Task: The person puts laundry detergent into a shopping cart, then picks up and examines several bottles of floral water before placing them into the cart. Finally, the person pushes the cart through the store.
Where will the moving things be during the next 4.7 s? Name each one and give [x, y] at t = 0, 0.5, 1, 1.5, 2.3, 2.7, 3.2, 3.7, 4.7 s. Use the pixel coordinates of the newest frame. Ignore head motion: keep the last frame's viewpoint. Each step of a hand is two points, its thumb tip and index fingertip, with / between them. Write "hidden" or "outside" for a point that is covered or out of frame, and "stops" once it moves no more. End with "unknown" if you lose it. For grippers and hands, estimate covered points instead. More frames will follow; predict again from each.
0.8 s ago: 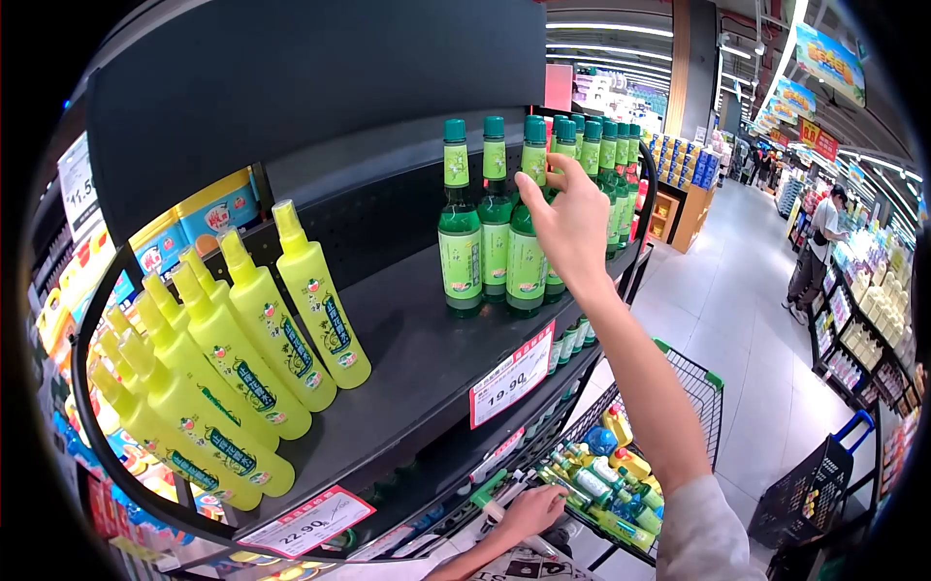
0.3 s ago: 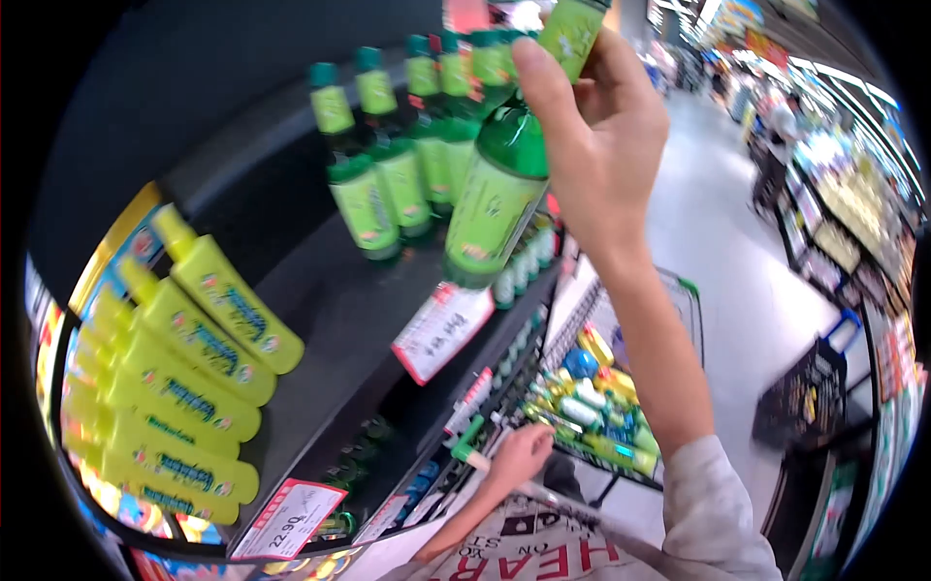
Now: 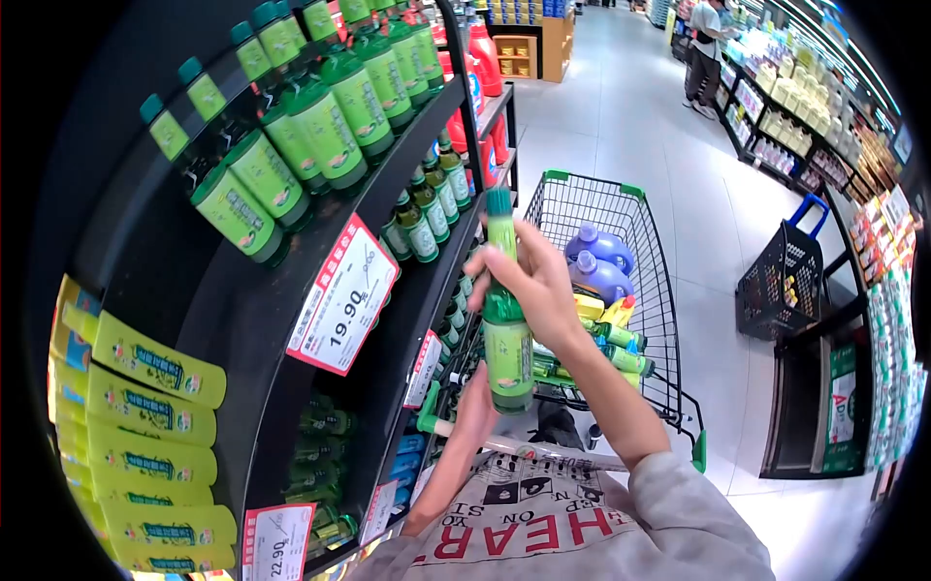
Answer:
green floral water bottle with light green label: [506, 309] [523, 343] [528, 342] [547, 330] [546, 333] [544, 334] [609, 293] [612, 329] [616, 335]
left hand: [481, 363]/[516, 363] [495, 359]/[535, 368] [495, 359]/[532, 365] [520, 369]/[523, 343] [545, 391]/[534, 357] [541, 393]/[534, 363] [541, 399]/[542, 380] [537, 395]/[538, 379] [537, 393]/[538, 377]
right hand: [488, 250]/[481, 234] [515, 291]/[511, 292] [527, 293]/[520, 292] [565, 285]/[538, 291] [560, 286]/[532, 299] [557, 288]/[532, 300] [600, 289]/[596, 282] [593, 329]/[596, 317] [597, 342]/[598, 322]

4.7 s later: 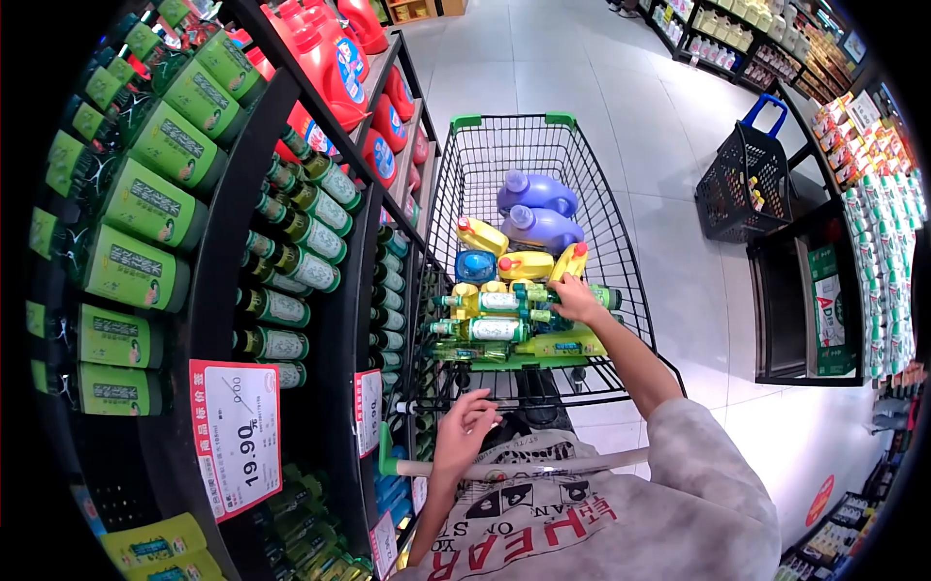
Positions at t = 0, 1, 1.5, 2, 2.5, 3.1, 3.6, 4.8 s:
black wire shopping cart with green corners: [524, 266] [523, 269] [528, 258] [533, 222] [538, 166] [527, 114] [509, 83] [461, 35]
left hand: [490, 414]/[488, 393] [471, 438]/[467, 423] [483, 424]/[476, 416] [501, 382]/[484, 399] [528, 287]/[505, 312] [545, 165]/[522, 197] [546, 108]/[523, 136] [500, 26]/[488, 40]
right hand: [552, 309]/[549, 286] [633, 424]/[637, 413] [644, 418]/[642, 413] [662, 360]/[658, 357] [667, 252]/[664, 246] [651, 134]/[653, 120] [634, 87]/[642, 79] [540, 7]/[544, 7]

